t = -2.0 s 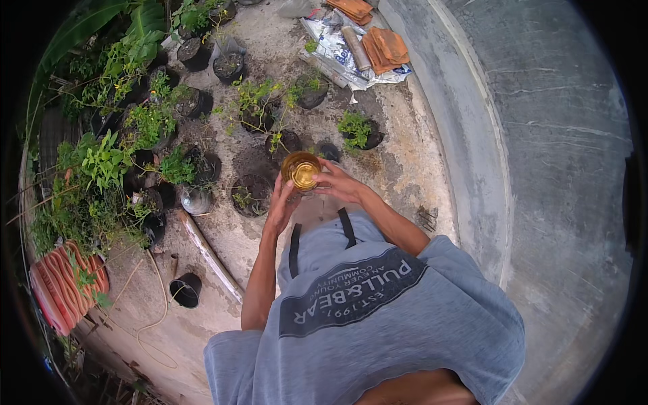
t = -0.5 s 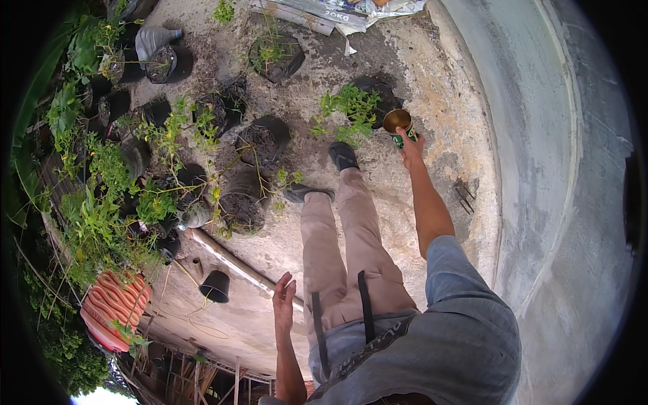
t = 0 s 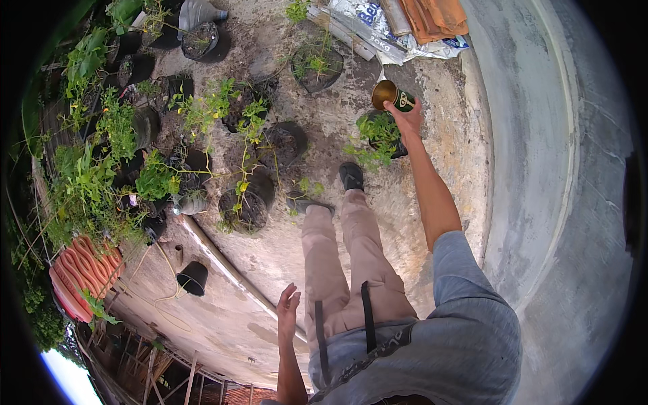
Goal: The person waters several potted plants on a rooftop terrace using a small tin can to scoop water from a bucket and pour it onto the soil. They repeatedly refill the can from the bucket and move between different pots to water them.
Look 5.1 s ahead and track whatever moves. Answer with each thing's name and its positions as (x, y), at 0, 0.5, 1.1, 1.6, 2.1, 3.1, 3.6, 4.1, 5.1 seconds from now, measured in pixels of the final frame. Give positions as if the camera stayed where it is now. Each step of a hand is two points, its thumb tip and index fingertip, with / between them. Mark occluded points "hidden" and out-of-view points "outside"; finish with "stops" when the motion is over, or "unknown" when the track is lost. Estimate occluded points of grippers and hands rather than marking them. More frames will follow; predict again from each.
green tin can with gold interior: (393, 97) (369, 56) (373, 35) (438, 210) (239, 263) (186, 315) (192, 278) (200, 275) (179, 318)
left hand: (298, 295)/(292, 285) (302, 296)/(298, 287) (310, 310)/(306, 299) (303, 325)/(300, 315) (295, 347)/(302, 339) (210, 343)/(214, 338) (217, 331)/(216, 328) (218, 332)/(215, 329) (168, 309)/(172, 304)
right hand: (384, 103)/(418, 99) (356, 72)/(387, 45) (360, 59)/(387, 17) (441, 206)/(448, 219) (232, 274)/(252, 247) (187, 322)/(180, 303) (199, 282)/(186, 274) (203, 275)/(194, 267) (181, 330)/(176, 315)

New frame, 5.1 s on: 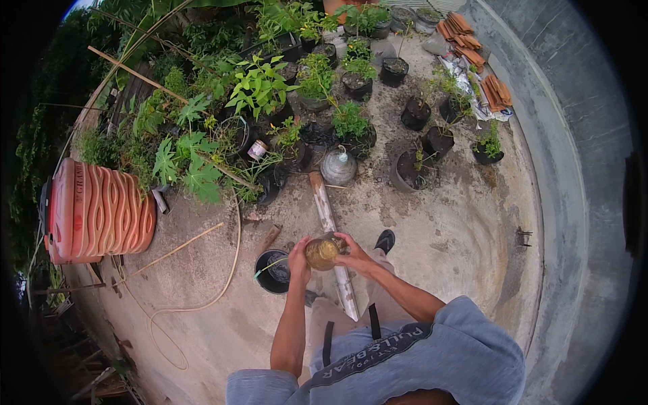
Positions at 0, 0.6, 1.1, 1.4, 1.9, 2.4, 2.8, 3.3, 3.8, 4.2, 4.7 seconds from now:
green tin can with gold interior: (323, 252) (473, 199) (517, 246) (532, 243) (541, 163) (507, 103) (499, 98) (498, 96) (495, 94) stops
left hand: (302, 240)/(309, 238) (428, 159)/(424, 167) (320, 255)/(319, 261) (364, 229)/(364, 236) (452, 125)/(448, 128) (469, 238)/(461, 244) (500, 200)/(493, 207) (508, 201)/(501, 208) (505, 195)/(499, 203) (504, 191)/(498, 199) (505, 189)/(500, 196)
right hand: (334, 259)/(335, 235) (480, 210)/(479, 207) (521, 256)/(515, 255) (537, 247)/(532, 248) (546, 169)/(542, 170) (512, 104)/(513, 107) (503, 96)/(504, 100) (502, 94)/(504, 98) (498, 92)/(500, 96) stops

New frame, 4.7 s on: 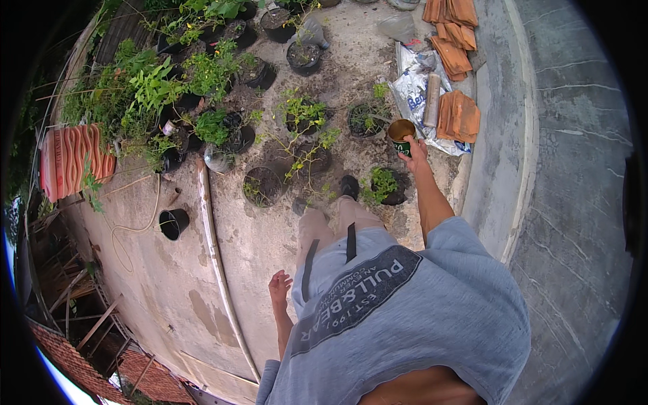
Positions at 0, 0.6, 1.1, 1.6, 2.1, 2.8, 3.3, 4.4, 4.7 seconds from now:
green tin can with gold interior: (402, 136) (409, 149) (412, 152) (378, 98) (332, 43) (322, 23) (324, 18) (323, 14) (328, 25)
left hand: (282, 272)/(284, 271) (290, 271)/(291, 269) (282, 247)/(284, 246) (272, 252)/(276, 251) (301, 249)/(304, 250) (302, 239)/(305, 239) (307, 237)/(311, 238) (307, 232)/(310, 232) (306, 233)/(309, 233)
right hand: (405, 136)/(417, 139) (414, 153)/(415, 151) (418, 156)/(421, 152) (379, 97)/(398, 99) (327, 40)/(353, 36) (316, 22)/(340, 16) (316, 15)/(341, 8) (317, 8)/(334, 9) (329, 17)/(336, 24)

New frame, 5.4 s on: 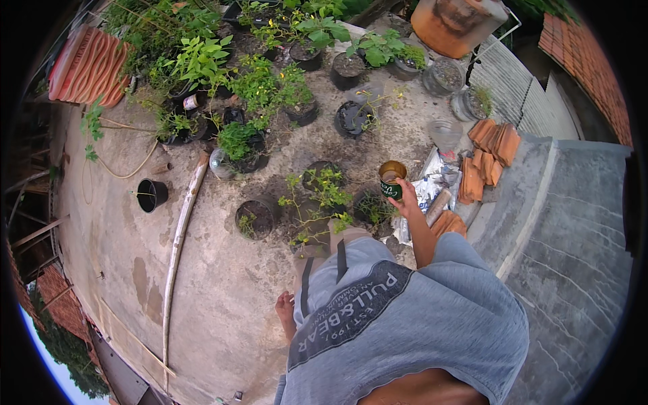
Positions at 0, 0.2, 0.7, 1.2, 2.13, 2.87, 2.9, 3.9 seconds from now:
green tin can with gold interior: (392, 179) (382, 172) (366, 169) (344, 135) (322, 52) (343, 93) (347, 105) (316, 254)
left hand: (286, 293)/(286, 291) (286, 295)/(287, 293) (294, 302)/(294, 299) (296, 305)/(296, 302) (299, 314)/(301, 312) (289, 315)/(290, 312) (287, 314)/(288, 312) (233, 326)/(237, 323)
right hand: (398, 179)/(403, 180) (388, 173)/(398, 172) (369, 169)/(383, 167) (340, 136)/(364, 125) (315, 63)/(330, 40) (343, 87)/(355, 95) (350, 97)/(355, 106) (327, 265)/(323, 255)

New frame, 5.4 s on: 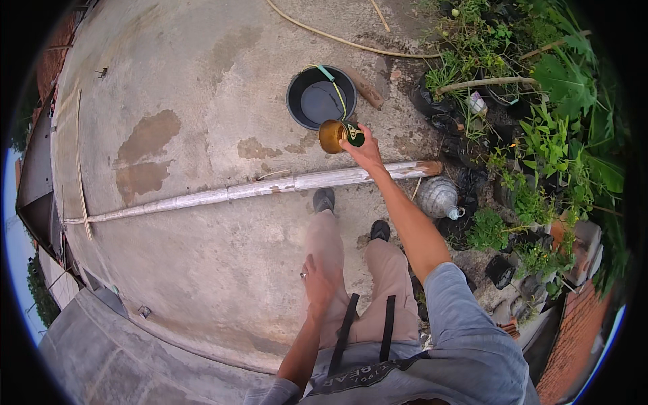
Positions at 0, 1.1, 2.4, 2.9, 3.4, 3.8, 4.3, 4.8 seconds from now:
green tin can with gold interior: (340, 136) (304, 105) (523, 270) (542, 264) (542, 274) (539, 282) (537, 277) (532, 286)
left hand: (333, 268)/(318, 252) (314, 251)/(291, 232) (530, 280)/(516, 255) (548, 265)/(536, 252) (543, 278)/(539, 256) (540, 282)/(540, 263) (539, 279)/(536, 262) (534, 286)/(531, 269)
right hand: (340, 143)/(361, 125) (312, 109)/(317, 97) (525, 305)/(511, 282) (493, 346)/(489, 338) (552, 277)/(549, 272) (537, 270)/(532, 269) (561, 283)/(557, 283) (532, 276)/(527, 279)

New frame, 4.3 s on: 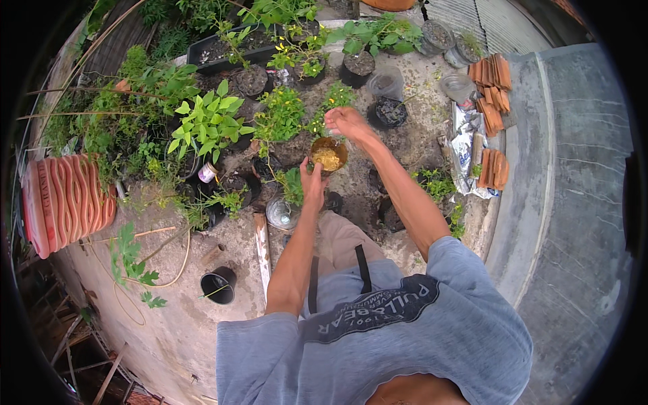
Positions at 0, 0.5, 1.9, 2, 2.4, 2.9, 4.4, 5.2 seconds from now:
green tin can with gold interior: (327, 155) (344, 155) (345, 154) (338, 158) (337, 164) (352, 159) (357, 154) (379, 129)
left hand: (320, 164)/(308, 159) (337, 162)/(323, 156) (341, 163)/(327, 157) (334, 165)/(321, 161) (333, 172)/(318, 167) (350, 166)/(335, 160) (351, 162)/(336, 157) (319, 197)/(307, 195)
right hand: (332, 111)/(331, 122) (334, 150)/(339, 156) (338, 144)/(343, 154) (333, 135)/(335, 145) (341, 129)/(336, 136) (351, 150)/(351, 157) (367, 123)/(371, 120) (382, 126)/(399, 130)

